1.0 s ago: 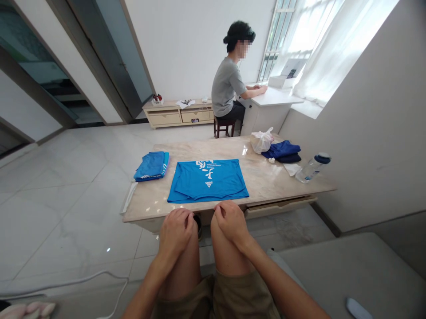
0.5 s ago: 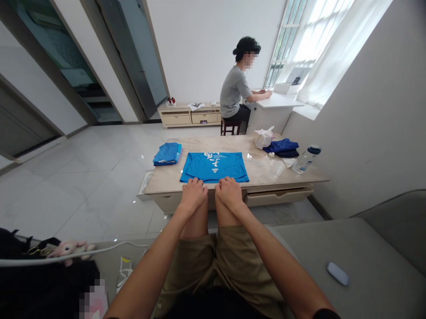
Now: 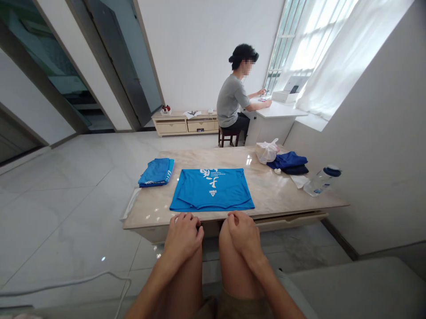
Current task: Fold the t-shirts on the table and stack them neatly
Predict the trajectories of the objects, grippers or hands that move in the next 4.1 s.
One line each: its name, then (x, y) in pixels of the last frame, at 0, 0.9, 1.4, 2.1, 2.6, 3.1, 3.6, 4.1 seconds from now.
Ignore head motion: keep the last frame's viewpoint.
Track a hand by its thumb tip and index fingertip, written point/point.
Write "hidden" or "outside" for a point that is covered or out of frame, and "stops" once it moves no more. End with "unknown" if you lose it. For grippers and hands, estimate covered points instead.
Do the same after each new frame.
bright blue t-shirt with white print: (212, 189) (212, 189) (212, 189) (213, 191) (202, 188) (198, 191) stops
left hand: (199, 225)/(198, 226) (205, 221)/(204, 225) (254, 200)/(244, 195) (250, 200)/(248, 202) (225, 191)/(223, 194) (186, 195)/(186, 201) (185, 200)/(183, 201) (181, 199)/(182, 202)
right hand: (230, 216)/(226, 219) (228, 243)/(228, 219) (278, 270)/(274, 263) (245, 178)/(248, 184) (230, 166)/(230, 168) (190, 166)/(191, 170) (192, 174)/(194, 171) (195, 168)/(197, 168)

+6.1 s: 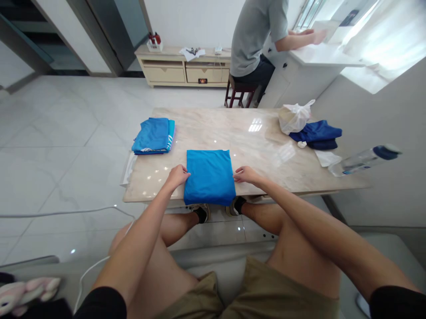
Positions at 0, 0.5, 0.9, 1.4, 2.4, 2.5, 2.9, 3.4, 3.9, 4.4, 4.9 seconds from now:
bright blue t-shirt with white print: (209, 177) (209, 177) (212, 177) (220, 156) (221, 177) (221, 177) (221, 177) (218, 179) (241, 169) (285, 160) (292, 155)
left hand: (189, 175)/(188, 174) (199, 173)/(186, 177) (196, 162)/(188, 166) (193, 142)/(185, 145) (201, 164)/(195, 167) (201, 170)/(194, 174) (205, 167)/(198, 171) (211, 159)/(204, 164) (240, 155)/(231, 158) (272, 160)/(263, 161) (264, 157)/(255, 159)
right hand: (231, 178)/(233, 176) (225, 175)/(231, 178) (234, 162)/(236, 164) (252, 140)/(252, 145) (246, 162)/(247, 162) (246, 163)/(246, 163) (235, 166)/(236, 160) (231, 168)/(233, 166) (256, 164)/(258, 163) (271, 166)/(273, 156) (280, 160)/(282, 152)

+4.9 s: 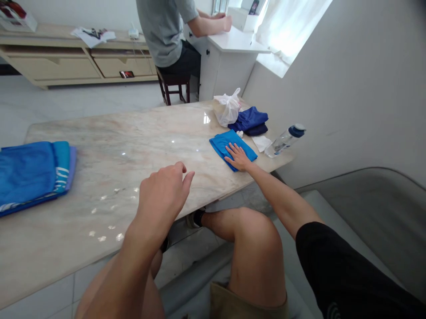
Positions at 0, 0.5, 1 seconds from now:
bright blue t-shirt with white print: (233, 150) (241, 163) (241, 163)
left hand: (189, 173)/(183, 176) (182, 219)/(183, 218) outside
right hand: (225, 158)/(225, 147) (225, 231)/(211, 224) outside/(194, 311)

